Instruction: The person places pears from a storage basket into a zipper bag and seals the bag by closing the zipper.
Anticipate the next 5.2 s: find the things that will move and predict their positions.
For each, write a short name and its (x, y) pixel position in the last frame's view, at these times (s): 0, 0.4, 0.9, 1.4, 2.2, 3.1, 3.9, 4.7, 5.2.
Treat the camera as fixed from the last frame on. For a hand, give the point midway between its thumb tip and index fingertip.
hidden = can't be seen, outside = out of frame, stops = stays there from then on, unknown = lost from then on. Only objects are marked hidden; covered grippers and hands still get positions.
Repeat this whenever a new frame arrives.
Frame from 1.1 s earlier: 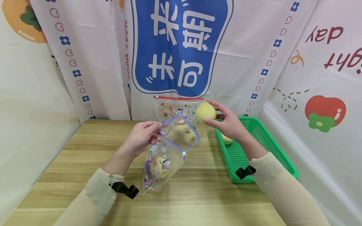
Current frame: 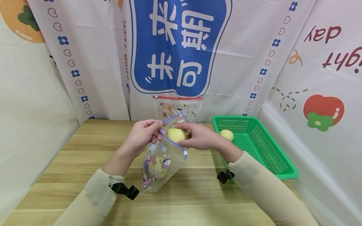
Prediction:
yellow pear: (176, 135) (171, 141) (166, 147) hidden hidden hidden hidden hidden hidden
right hand: (170, 136) (165, 141) (163, 139) (166, 137) (195, 120) (213, 118) (220, 129) (218, 135) (224, 133)

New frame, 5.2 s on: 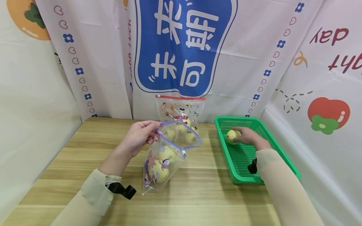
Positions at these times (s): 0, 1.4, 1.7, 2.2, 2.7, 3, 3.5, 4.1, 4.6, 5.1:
clear zipper bag with purple seal: (165, 156) (165, 156) (165, 156) (165, 157) (164, 158) (161, 156) (162, 153) (163, 154) (174, 155) (185, 150)
yellow pear: (233, 136) (212, 116) (197, 122) (179, 138) (169, 139) hidden hidden hidden hidden hidden
left hand: (156, 125) (157, 125) (158, 126) (159, 126) (159, 124) (154, 121) (151, 121) (151, 121) (154, 125) (170, 140)
right hand: (226, 134) (208, 112) (193, 120) (173, 136) (164, 136) (165, 134) (178, 137) (178, 147) (188, 129) (197, 121)

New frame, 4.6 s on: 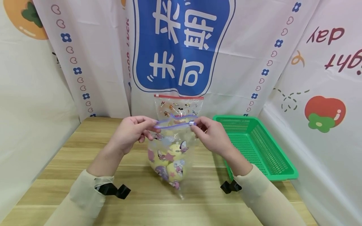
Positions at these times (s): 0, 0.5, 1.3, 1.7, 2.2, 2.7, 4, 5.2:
clear zipper bag with purple seal: (173, 154) (184, 149) (182, 149) (183, 144) (183, 147) (182, 147) (183, 153) (182, 150)
left hand: (153, 124) (169, 139) (153, 124) (150, 124) (145, 125) (150, 119) (210, 130) (152, 128)
right hand: (187, 128) (196, 121) (197, 123) (207, 122) (215, 131) stops

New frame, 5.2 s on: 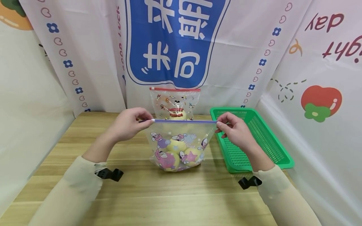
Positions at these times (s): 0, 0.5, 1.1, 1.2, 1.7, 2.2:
clear zipper bag with purple seal: (179, 144) (179, 144) (179, 138) (179, 137) (177, 134) hidden
left hand: (148, 122) (139, 123) (137, 122) (137, 119) (141, 114) unknown
right hand: (212, 123) (211, 122) (212, 122) (212, 120) (203, 110) unknown

